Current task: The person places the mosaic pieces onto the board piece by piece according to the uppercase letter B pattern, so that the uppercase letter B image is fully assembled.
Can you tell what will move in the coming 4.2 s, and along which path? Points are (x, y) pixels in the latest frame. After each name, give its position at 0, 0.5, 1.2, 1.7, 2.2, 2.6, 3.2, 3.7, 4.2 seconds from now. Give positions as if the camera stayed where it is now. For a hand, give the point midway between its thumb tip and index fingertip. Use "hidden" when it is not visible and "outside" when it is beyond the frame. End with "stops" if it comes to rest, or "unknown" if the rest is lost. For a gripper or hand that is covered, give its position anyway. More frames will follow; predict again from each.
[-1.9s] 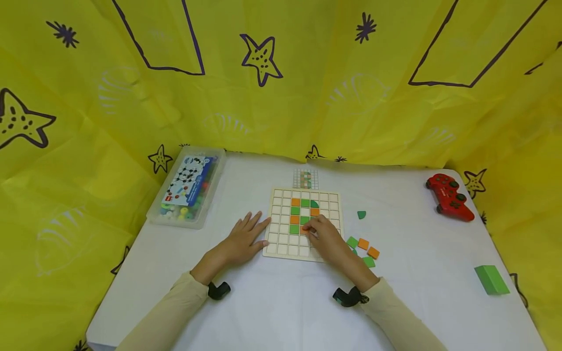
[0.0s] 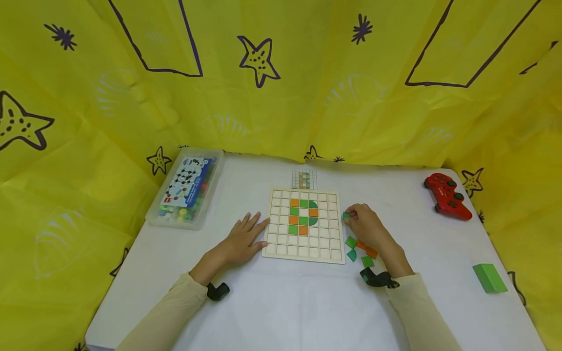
dark green quarter-circle tile: (346, 215) (317, 230) (312, 230) stops
orange square tile: (361, 245) (361, 245) (361, 245) (360, 240) (359, 236) (357, 233) (331, 224) (295, 240) (292, 240)
right hand: (349, 218) (320, 231) (316, 236) (350, 232) (364, 238) (362, 232) (336, 224) (298, 242) (295, 244)

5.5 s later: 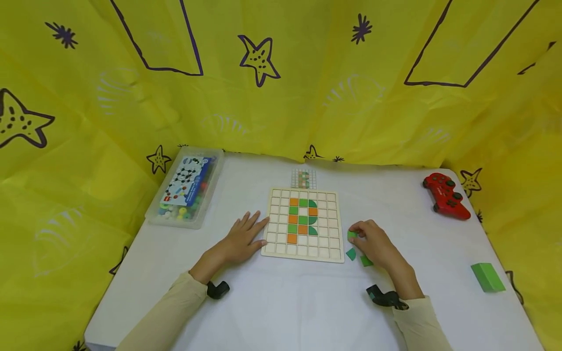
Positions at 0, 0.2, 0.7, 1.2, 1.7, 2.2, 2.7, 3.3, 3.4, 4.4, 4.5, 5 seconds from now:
light green square tile: (352, 235) (352, 235) (338, 230) (313, 241) stops
light green square tile: (365, 261) (365, 261) (365, 261) (365, 261) (365, 261) (366, 260) (364, 257) (340, 239) (328, 240) (291, 248) stops
right hand: (353, 237) (355, 236) (342, 231) (316, 244) (322, 247) (365, 261) (369, 259) (344, 240) (332, 241) (295, 255) (298, 254) (361, 237)

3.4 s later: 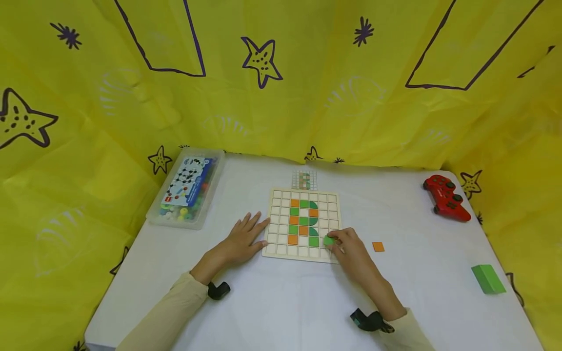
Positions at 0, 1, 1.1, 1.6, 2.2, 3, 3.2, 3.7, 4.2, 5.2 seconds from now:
light green square tile: (328, 241) (292, 249) stops
orange square tile: (378, 247) (378, 247) (378, 247) (373, 242) (369, 238) (353, 233) (337, 236) (306, 250) stops
right hand: (333, 242) (296, 256) (298, 255) (362, 238) (375, 241) (357, 234) (343, 238) (309, 252) (307, 257) (353, 255)

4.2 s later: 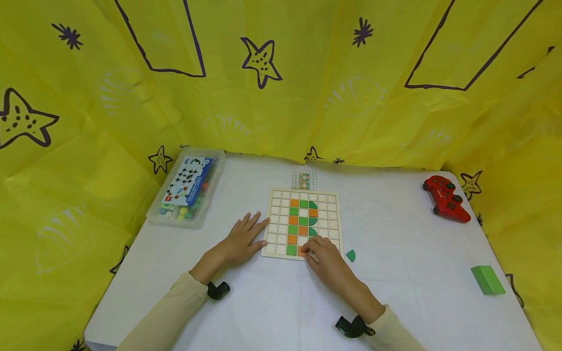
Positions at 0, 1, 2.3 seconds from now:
dark green quarter-circle tile: (350, 255) (352, 252) (315, 253)
right hand: (306, 257) (352, 255) (318, 257)

